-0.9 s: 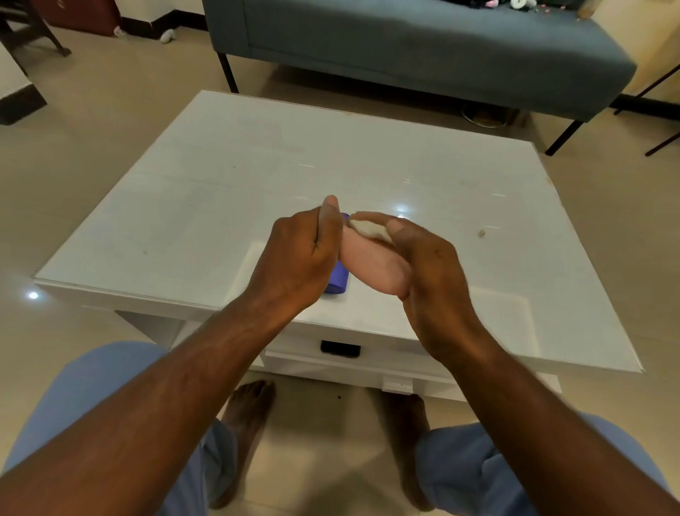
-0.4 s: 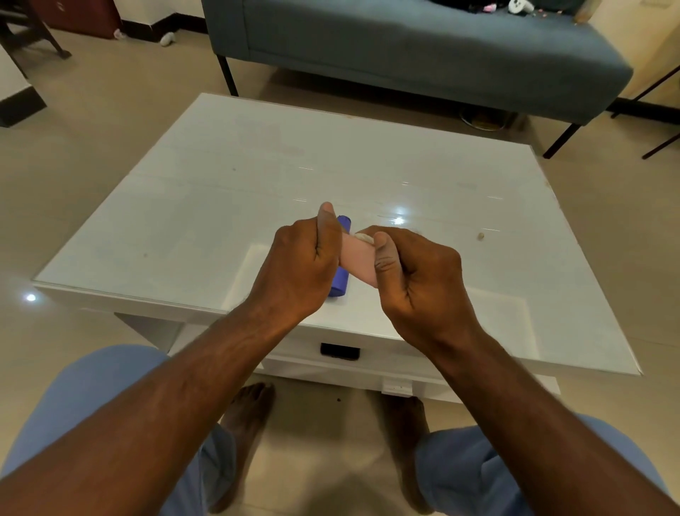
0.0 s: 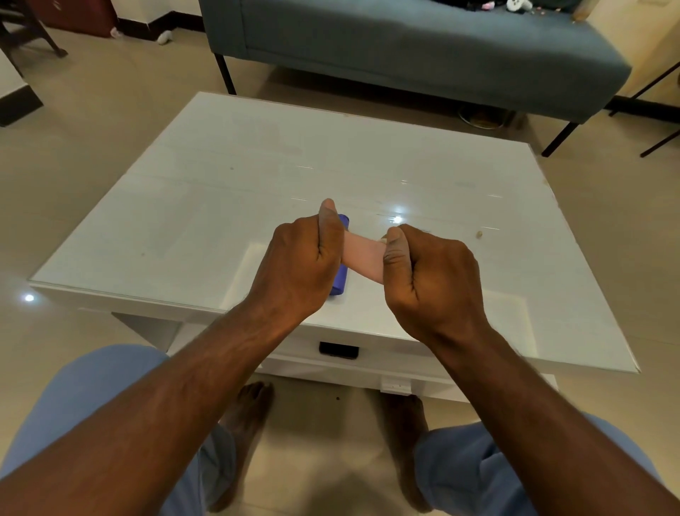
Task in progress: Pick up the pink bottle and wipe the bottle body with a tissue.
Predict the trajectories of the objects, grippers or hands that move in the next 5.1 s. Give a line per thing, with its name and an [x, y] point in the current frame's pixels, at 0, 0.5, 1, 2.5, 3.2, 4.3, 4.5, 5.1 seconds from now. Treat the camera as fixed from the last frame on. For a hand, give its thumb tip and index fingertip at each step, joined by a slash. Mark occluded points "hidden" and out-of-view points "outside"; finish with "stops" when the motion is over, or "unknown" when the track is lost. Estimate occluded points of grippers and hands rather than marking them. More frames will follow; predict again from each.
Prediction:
pink bottle: [369, 257] [384, 252] [393, 258] [402, 242] [381, 258] [369, 273] [372, 271] [370, 247]
crumpled white tissue: [377, 233] [391, 228] [405, 224] hidden [447, 228] [399, 242] [392, 238] [368, 226]
left hand: [328, 204]/[331, 239] [348, 211]/[350, 270] [381, 263]/[367, 288] [387, 257]/[368, 274] [369, 238]/[339, 284] [340, 226]/[331, 278] [339, 223]/[331, 273] [345, 215]/[358, 244]
right hand: [396, 233]/[392, 265] [415, 215]/[418, 265] [424, 224]/[397, 225] [395, 225]/[409, 213] [419, 202]/[426, 208] [384, 234]/[373, 233] [403, 238]/[379, 225] [381, 214]/[368, 211]

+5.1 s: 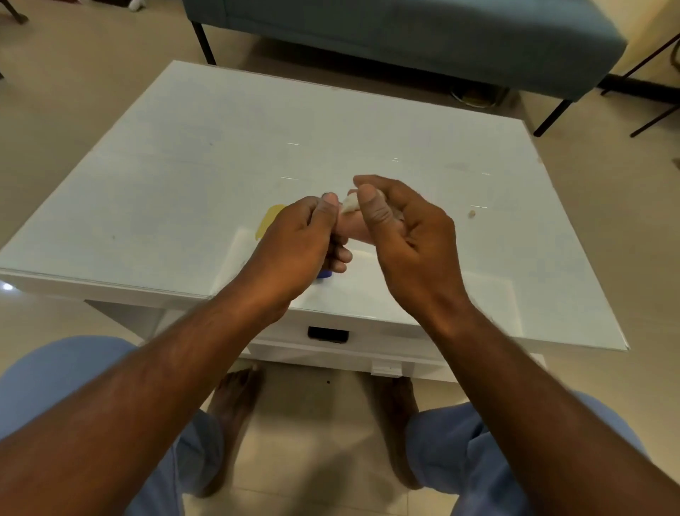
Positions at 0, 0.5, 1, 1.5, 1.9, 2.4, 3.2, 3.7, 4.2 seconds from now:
pink bottle: [358, 226] [393, 227] [359, 218] [348, 224] [350, 225] [363, 239] [375, 227] stops
crumpled white tissue: [355, 202] [415, 195] [386, 206] [362, 210] [376, 195] [356, 210] [375, 238] [364, 247] [415, 251]
left hand: [331, 191]/[345, 223] [357, 199]/[363, 218] [320, 199]/[332, 202] [311, 188]/[341, 233] [322, 192]/[344, 227] [321, 224]/[341, 245] [334, 200]/[319, 190] [339, 272]/[316, 202] [310, 203]/[288, 171]
right hand: [369, 189]/[356, 186] [424, 159]/[410, 205] [391, 183]/[381, 196] [345, 217]/[372, 228] [359, 196]/[373, 208] [336, 219]/[369, 228] [392, 259]/[391, 229] [378, 286]/[380, 235] [441, 247]/[431, 238]

